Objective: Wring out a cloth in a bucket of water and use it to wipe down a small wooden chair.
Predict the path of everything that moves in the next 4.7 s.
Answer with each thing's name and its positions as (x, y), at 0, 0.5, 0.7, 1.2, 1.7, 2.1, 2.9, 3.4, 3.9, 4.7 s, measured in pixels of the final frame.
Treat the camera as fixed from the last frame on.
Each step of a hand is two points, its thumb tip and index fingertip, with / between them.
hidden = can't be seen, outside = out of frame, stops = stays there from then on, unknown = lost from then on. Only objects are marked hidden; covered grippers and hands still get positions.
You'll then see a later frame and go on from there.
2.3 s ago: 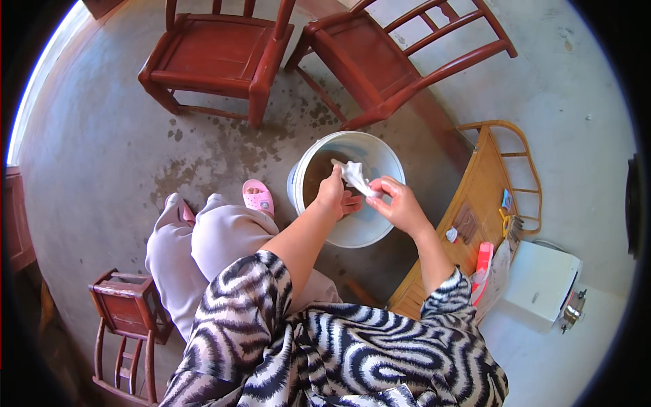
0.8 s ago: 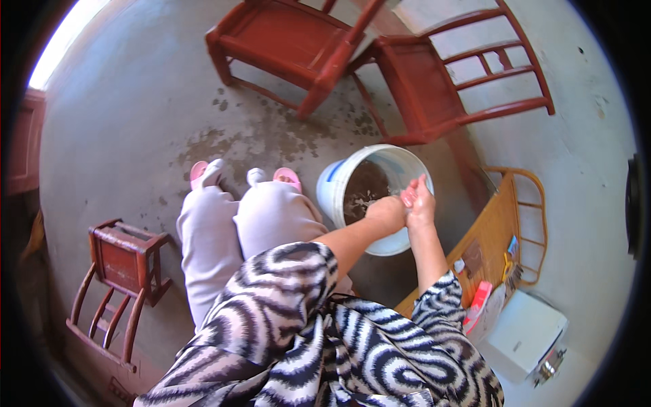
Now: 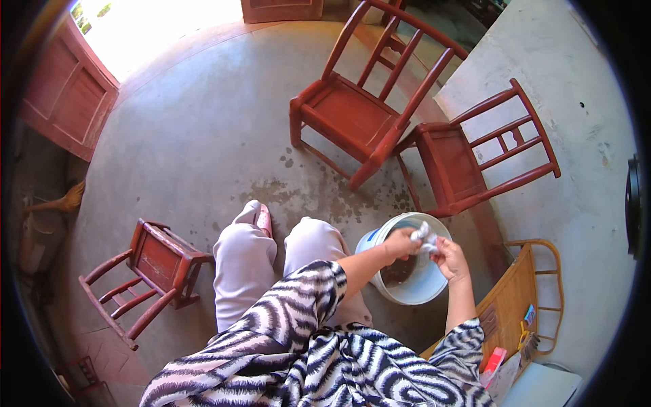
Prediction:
white cloth with blue trim: (425, 238) (312, 146) (257, 159) (224, 195) (226, 184) (218, 185) (235, 188) (241, 204) (234, 206) (243, 209)
left hand: (422, 242)/(421, 239) (292, 127)/(299, 126) (247, 152)/(252, 149) (213, 190)/(217, 189) (190, 180)/(198, 175) (179, 183)/(189, 174) (252, 247)/(258, 219) (204, 198)/(213, 196) (206, 196)/(214, 203) (217, 196)/(227, 204)
right hand: (438, 238)/(432, 239) (365, 157)/(361, 159) (265, 169)/(270, 162) (223, 191)/(230, 184) (268, 151)/(257, 148) (272, 159)/(273, 163) (224, 192)/(224, 180) (206, 205)/(206, 191) (203, 215)/(197, 209) (244, 186)/(242, 193)

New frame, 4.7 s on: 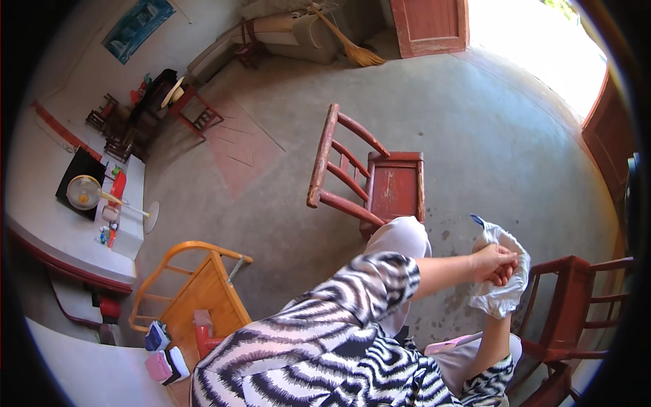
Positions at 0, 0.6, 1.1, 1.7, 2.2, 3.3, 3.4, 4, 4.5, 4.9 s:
white cloth with blue trim: (503, 273) (518, 271) (525, 279) (550, 287) (516, 258) (555, 260) (551, 253) (528, 254) (545, 257) (469, 269)
small worn red wooden chair: (372, 183) (368, 183) (420, 175) (489, 254) (480, 275) (490, 272) (488, 269) (494, 276) stops
left hand: (516, 251)/(513, 264) (339, 159)/(316, 149) (401, 154)/(398, 151) (497, 241)/(501, 230) (502, 266)/(503, 256) (477, 258)/(484, 245) (476, 254)/(481, 240) (480, 257)/(483, 244) (501, 221)/(494, 243) (468, 211)/(480, 220)
right hand: (512, 258)/(508, 261) (523, 254)/(520, 248) (534, 257)/(533, 258) (554, 265)/(565, 259) (528, 245)/(530, 244) (562, 247)/(565, 243) (561, 241)/(564, 238) (545, 242)/(547, 247) (560, 237)/(559, 247) (478, 248)/(493, 254)

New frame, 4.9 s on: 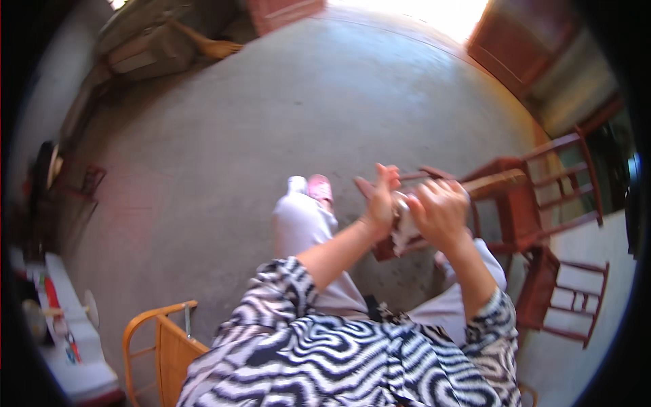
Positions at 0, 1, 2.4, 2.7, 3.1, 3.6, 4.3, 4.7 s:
white cloth with blue trim: (403, 224) hidden (502, 174) (502, 169) (496, 173) (490, 180) (447, 205) (462, 207)
small worn red wooden chair: (427, 212) (412, 214) (432, 214) (424, 213) (423, 213) (428, 216) (432, 212) (424, 203)
left hand: (378, 168)/(394, 170) (430, 182)/(420, 148) (434, 220)/(437, 192) (453, 205)/(455, 178) (442, 214)/(441, 193) (407, 218)/(409, 193) (385, 218)/(394, 202) (390, 212)/(396, 194)
right hand: (402, 203)/(420, 200) (411, 191)/(418, 195) (536, 169)/(517, 159) (528, 170)/(509, 156) (499, 172)/(505, 166) (504, 166)/(499, 164) (449, 191)/(450, 184) (478, 203)/(471, 200)

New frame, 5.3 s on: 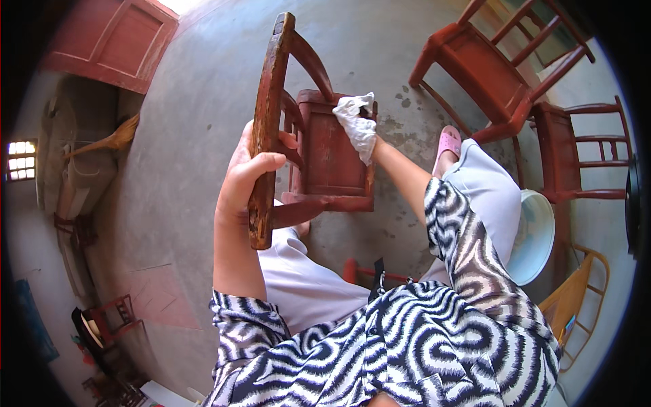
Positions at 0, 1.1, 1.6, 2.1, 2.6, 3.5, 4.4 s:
white cloth with blue trim: (356, 122) (316, 110) (332, 142) (325, 124) (345, 139) (323, 131) (351, 114)
small worn red wooden chair: (310, 151) (281, 159) (300, 168) (288, 175) (286, 175) (288, 175) (297, 167)
left hand: (285, 155)/(286, 120) (241, 154)/(258, 118) (251, 186)/(261, 155) (250, 164)/(228, 152) (257, 160)/(231, 139) stops
right hand: (341, 113)/(341, 113) (332, 115)/(329, 111) (328, 164)/(320, 154) (308, 135)/(295, 124) (343, 157)/(332, 143) (327, 148)/(316, 138) (353, 121)/(348, 101)

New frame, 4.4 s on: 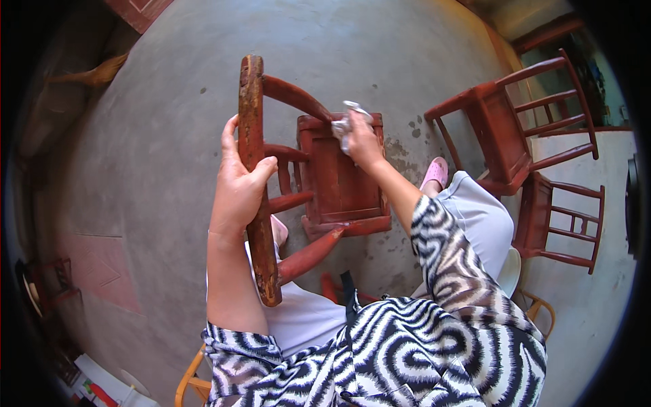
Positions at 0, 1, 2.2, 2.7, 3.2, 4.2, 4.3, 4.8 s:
white cloth with blue trim: (348, 125) (358, 133) (319, 136) (339, 138) (319, 139) (325, 142) (321, 141) (313, 145)
right hand: (348, 133)/(349, 112) (357, 144)/(361, 124) (321, 154)/(319, 138) (328, 149)/(332, 137) (311, 154)/(309, 147) (314, 153)/(313, 145) (311, 154)/(309, 147) (308, 152)/(306, 142)

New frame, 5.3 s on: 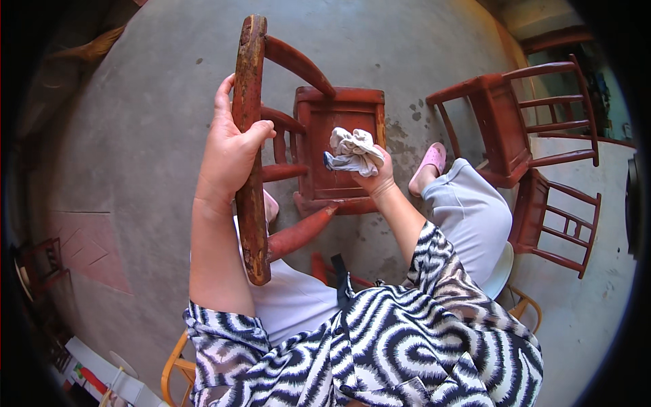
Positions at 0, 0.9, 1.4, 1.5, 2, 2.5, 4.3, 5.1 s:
white cloth with blue trim: (353, 152) (348, 154) (343, 154) (347, 153) (342, 154) (329, 116) (317, 170) (308, 185)
right hand: (370, 143)/(357, 135) (369, 136)/(365, 131) (351, 143)/(360, 126) (345, 152)/(347, 136) (348, 149)/(357, 125) (330, 122)/(331, 115) (311, 163)/(303, 160) (310, 166)/(296, 156)

